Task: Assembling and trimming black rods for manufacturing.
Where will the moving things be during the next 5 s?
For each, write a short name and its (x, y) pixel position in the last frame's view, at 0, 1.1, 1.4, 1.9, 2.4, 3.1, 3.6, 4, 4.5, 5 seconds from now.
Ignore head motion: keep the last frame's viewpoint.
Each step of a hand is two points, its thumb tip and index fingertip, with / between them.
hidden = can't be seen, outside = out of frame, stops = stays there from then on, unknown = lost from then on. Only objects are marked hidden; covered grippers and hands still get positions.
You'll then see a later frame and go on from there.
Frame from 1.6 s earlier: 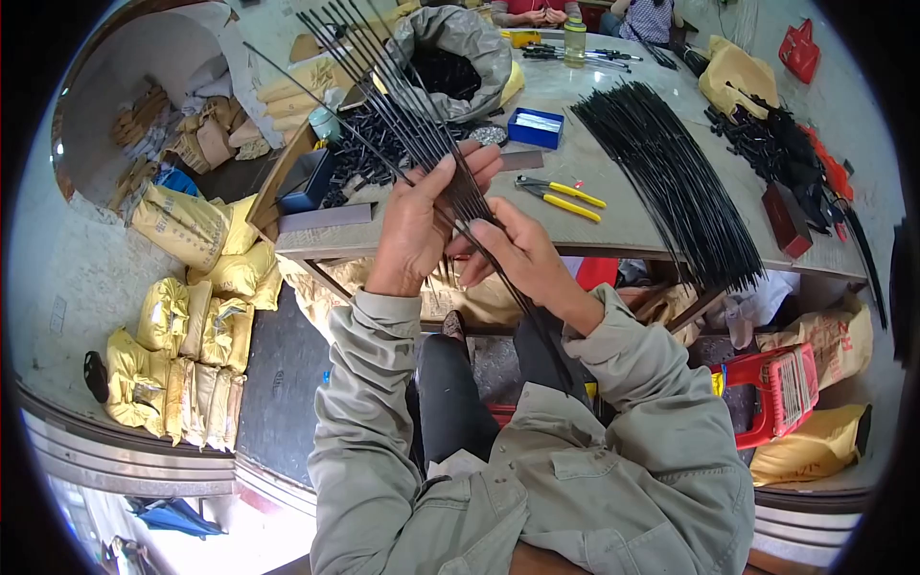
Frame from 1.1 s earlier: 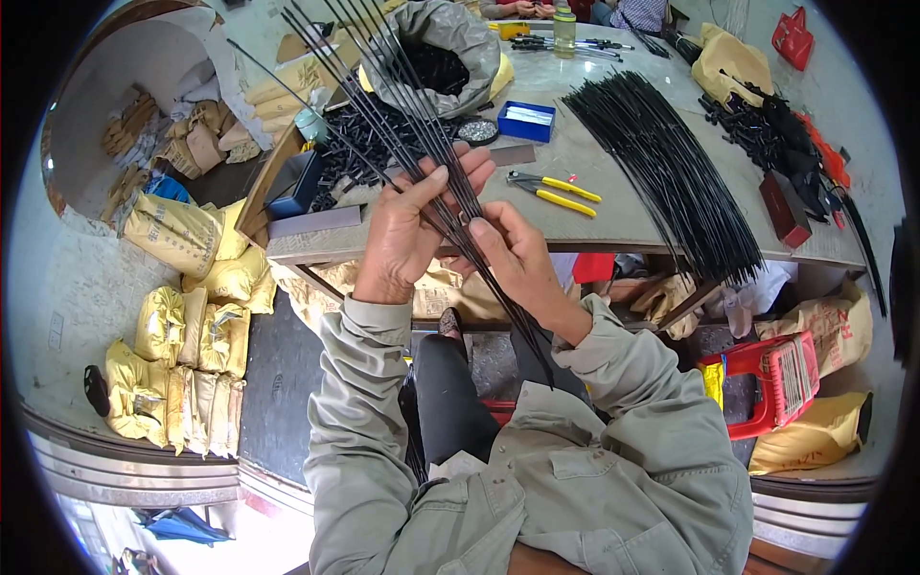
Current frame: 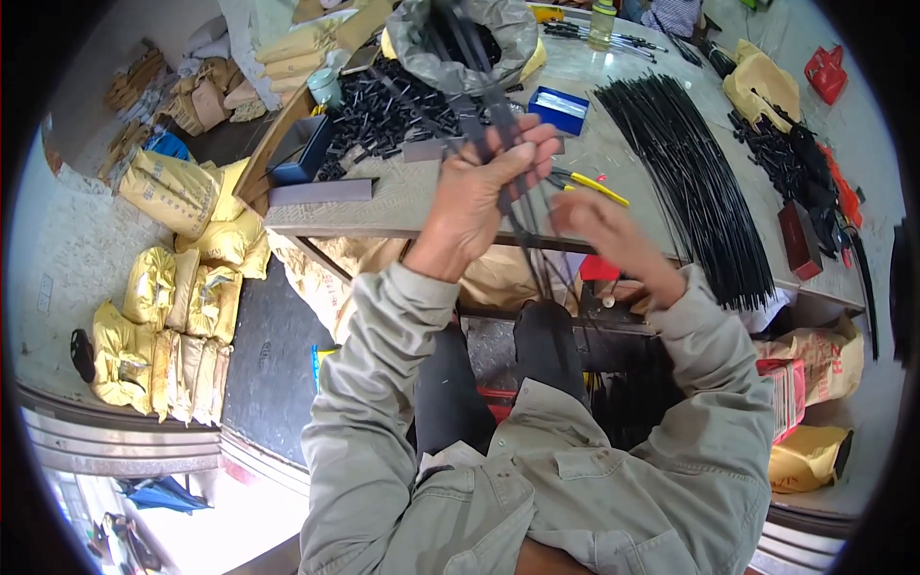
bundle of black umbrella ribs: (500, 158) (500, 197) (461, 208) (466, 206) stops
left hand: (523, 142)/(525, 120) (468, 141)/(482, 124) (434, 205)/(436, 141) (477, 249)/(485, 194) (476, 243)/(479, 194) (480, 248)/(484, 187) stops
right hand: (569, 212)/(559, 206) (493, 269)/(482, 271) (470, 279)/(460, 279) (512, 307)/(507, 298) (482, 134)/(485, 126) (570, 107)/(570, 105) (515, 132)/(509, 131) (521, 132)/(514, 130) (519, 132)/(511, 128) (512, 128)/(505, 126)

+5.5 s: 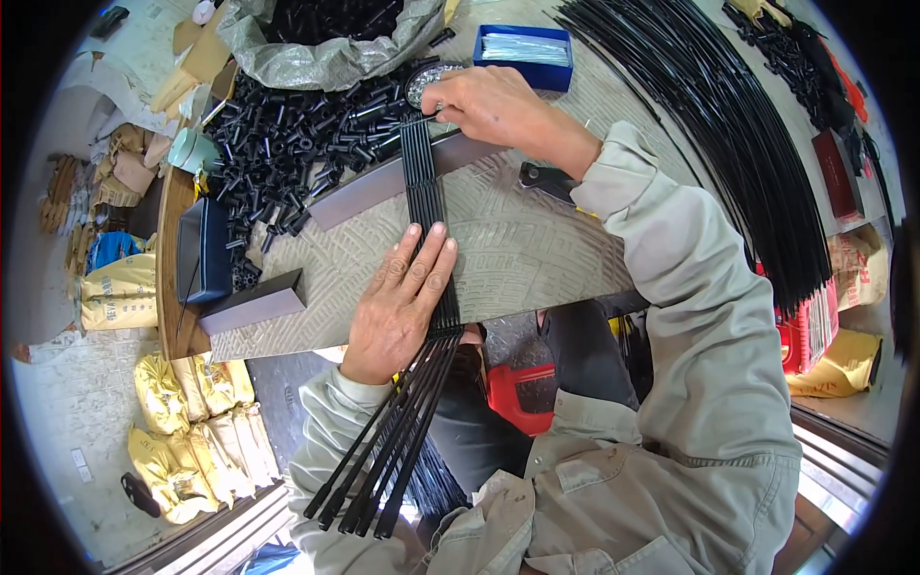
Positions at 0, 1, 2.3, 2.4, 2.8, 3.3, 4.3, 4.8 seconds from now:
bundle of black umbrella ribs: (441, 292) (440, 294) (439, 296) (450, 318) stops
thin silver wire: (414, 121) (418, 121) (403, 133) (413, 150) stops
left hand: (467, 321)/(454, 242) (476, 337)/(454, 249) (482, 345)/(449, 247) (494, 363)/(458, 265) (498, 362)/(458, 264) unknown
right hand: (442, 112)/(439, 112) (464, 104)/(462, 105) (517, 43)/(514, 43) (517, 38)/(511, 39) (449, 116)/(443, 115) (448, 127)/(441, 127) (436, 123)/(420, 121) (472, 117)/(470, 117)

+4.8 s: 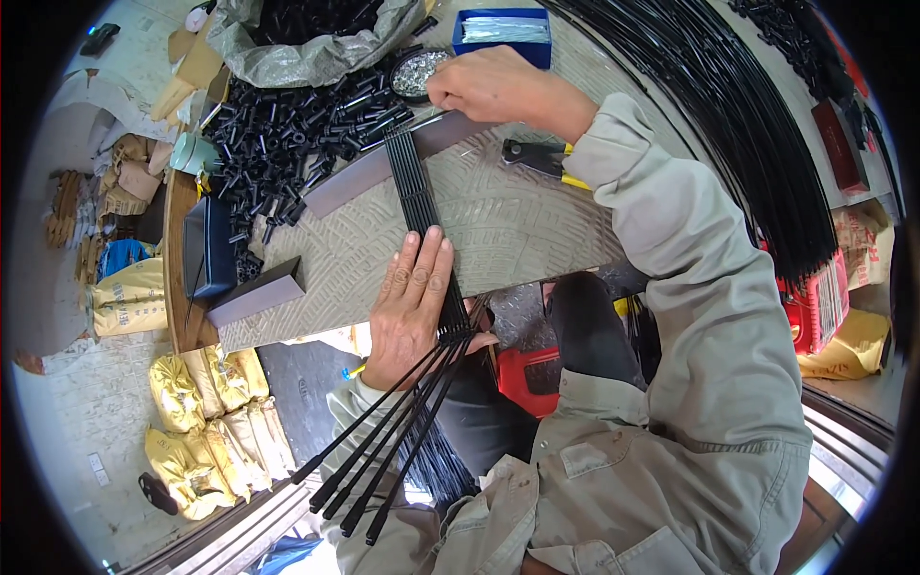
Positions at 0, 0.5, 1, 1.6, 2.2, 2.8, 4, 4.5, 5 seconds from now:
bundle of black umbrella ribs: (448, 295) hidden hidden (452, 294) (452, 293) (448, 269) (455, 290) stops
thin silver wire: (398, 135) hidden hidden (396, 135) (394, 134) (380, 123) (389, 134) (395, 129) (398, 130)
thin silver wire: (421, 122) (425, 119) (417, 121) (411, 122) (394, 125) (377, 117) (399, 120) stops
right hand: (457, 98)/(456, 99) (460, 94)/(463, 94) (448, 98)/(453, 99) (445, 101)/(446, 103) (424, 106)/(432, 100) (508, 26)/(505, 30) (441, 102)/(428, 101) (455, 96)/(429, 99) (451, 95)/(432, 97)

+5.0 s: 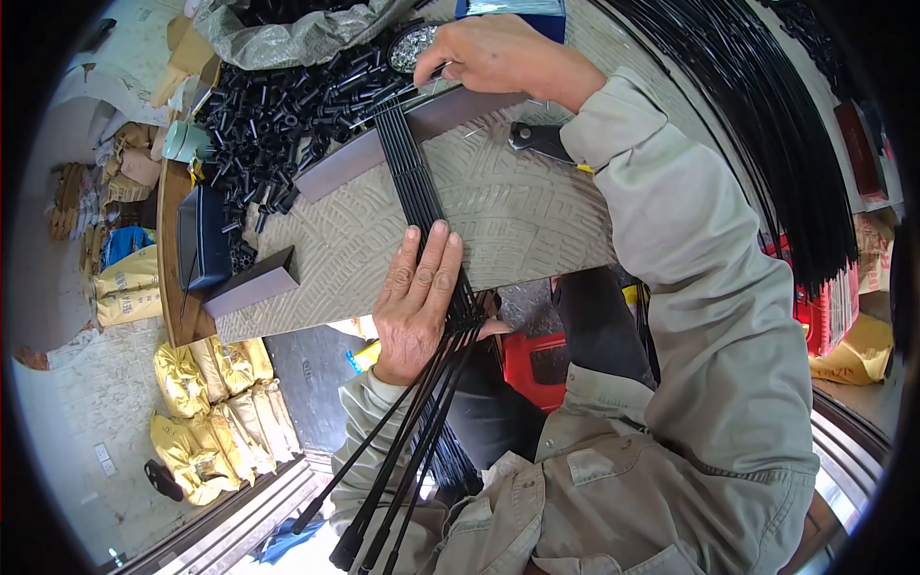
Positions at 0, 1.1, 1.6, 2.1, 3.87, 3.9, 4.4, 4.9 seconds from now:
bundle of black umbrella ribs: (456, 283) (457, 280) (449, 254) (412, 406) (398, 467) (397, 468) (457, 252) (519, 393)
thin silver wire: (392, 111) (391, 106) (371, 112) (282, 280) (266, 323) (264, 325) (367, 128) hidden
thin silver wire: (397, 99) (387, 97) (368, 104) (273, 271) (255, 315) (253, 317) (361, 120) hidden
left hand: (503, 321)/(457, 239) (501, 319)/(458, 233) (472, 270)/(451, 214) (436, 378)/(416, 280) (475, 444)/(440, 372) (475, 445)/(438, 371) (492, 294)/(475, 236) (428, 397)/(376, 371)
right hand: (453, 72)/(431, 74) (426, 81)/(407, 82) (522, 66)/(507, 62) (585, 356)/(493, 429) (470, 484)/(392, 550) (466, 483)/(388, 546) (556, 507)/(527, 518) (732, 430)/(733, 398)

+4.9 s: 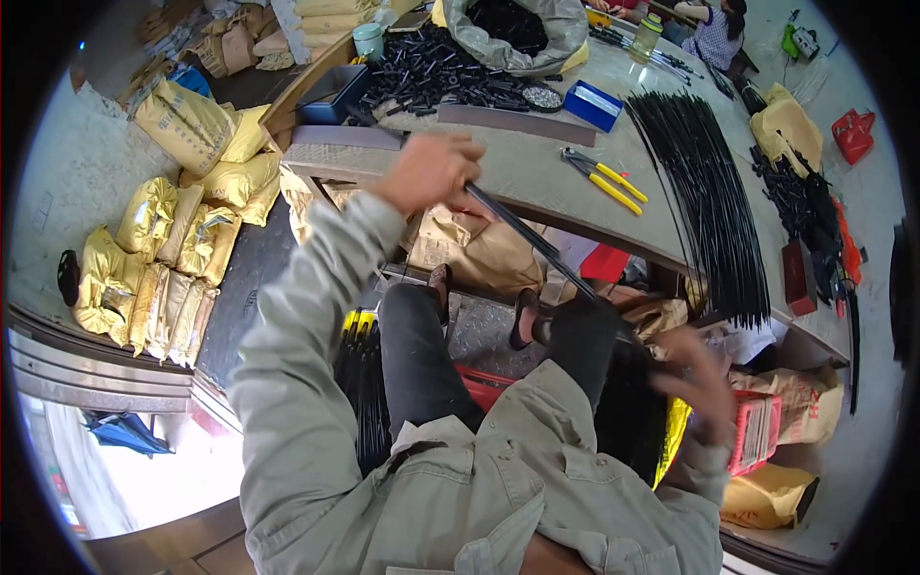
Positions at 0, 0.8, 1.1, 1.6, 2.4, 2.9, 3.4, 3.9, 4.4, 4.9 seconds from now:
bundle of black umbrella ribs: (532, 241) (508, 307) (483, 339) (491, 324) (484, 318) (483, 339) (511, 350) (517, 355) (514, 358) (509, 345)
thin silver wire: hidden hidden (467, 320) (487, 263) (477, 260) (497, 268) (520, 277) (529, 294) (522, 289) (509, 276)
thin silver wire: hidden hidden (468, 316) (488, 256) (477, 253) (497, 260) (521, 268) (529, 288) (522, 283) (509, 270)
short black plastic notch: hidden hidden hidden hidden (436, 100) (485, 187) (523, 253) (511, 267) (508, 283) (489, 262)
black plastic runner tube: hidden hidden hidden hidden (458, 96) (518, 168) (551, 227) (536, 236) (535, 241) (552, 296)
left hand: (479, 213)/(463, 179) (508, 341)/(515, 330) (471, 322)/(506, 324) (501, 265)/(514, 270) (490, 263)/(501, 270) (471, 257)/(486, 270) (505, 282)/(511, 290) (513, 305)/(504, 283) (513, 300)/(501, 283) (496, 288)/(490, 272)
right hand: (661, 387)/(663, 353) (499, 354)/(493, 348) (514, 356)/(491, 332) (520, 88)/(520, 73) (441, 104)/(439, 103) (488, 186)/(485, 180) (522, 236)/(513, 233) (504, 253)/(506, 250) (503, 262)/(504, 255) (538, 268)/(522, 265)

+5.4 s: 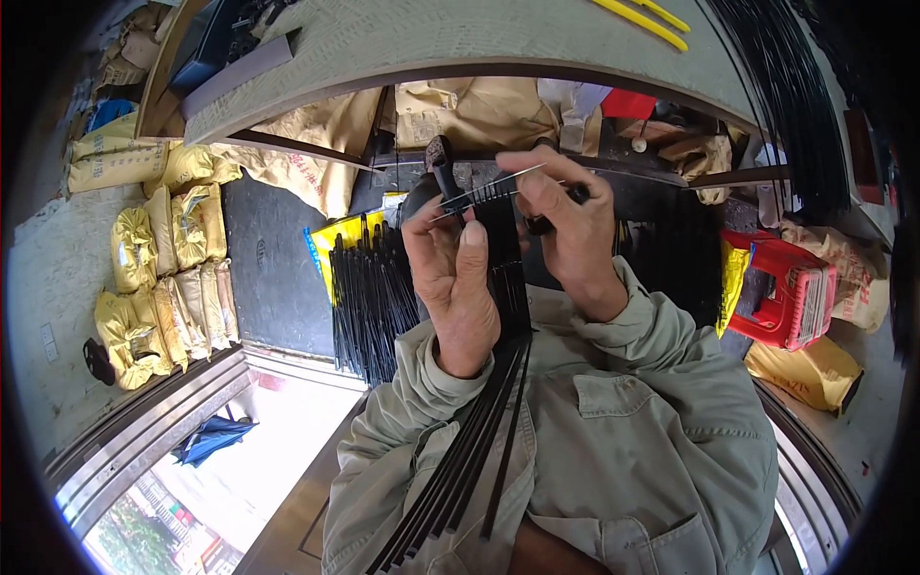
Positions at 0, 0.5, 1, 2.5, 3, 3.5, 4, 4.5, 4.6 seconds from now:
bundle of black umbrella ribs: (510, 309) (514, 308) (518, 317) (504, 350) (495, 341) stops
thin silver wire: (487, 197) (502, 201) (496, 215) (471, 246) (486, 230) (510, 226) (480, 228) stops
thin silver wire: (487, 185) (498, 188) (485, 203) (472, 238) (495, 216) (517, 215) (481, 221) (474, 219) (477, 214)
short black plastic notch: (448, 187) (452, 187) (440, 218) (422, 234) (458, 213) (479, 222) (470, 231) (446, 239) (446, 236)
black plastic runner tube: (559, 207) (554, 211) (542, 246) (522, 280) (621, 169) (445, 169) (444, 177) (429, 179) (427, 179)
left hand: (473, 225)/(447, 200) (474, 229)/(449, 204) (434, 236)/(429, 218) (433, 268)/(427, 245) (458, 242)/(466, 211) (478, 247)/(470, 217) (470, 242)/(461, 205) (439, 252)/(444, 222) (434, 246)/(448, 216)
right hand: (528, 180)/(506, 169) (517, 184)/(508, 176) (478, 241)/(478, 229) (460, 282)/(467, 255) (718, 115)/(618, 85) (438, 195)/(401, 131) (440, 190)/(418, 141) (458, 230)/(467, 124) (460, 249)/(493, 151)

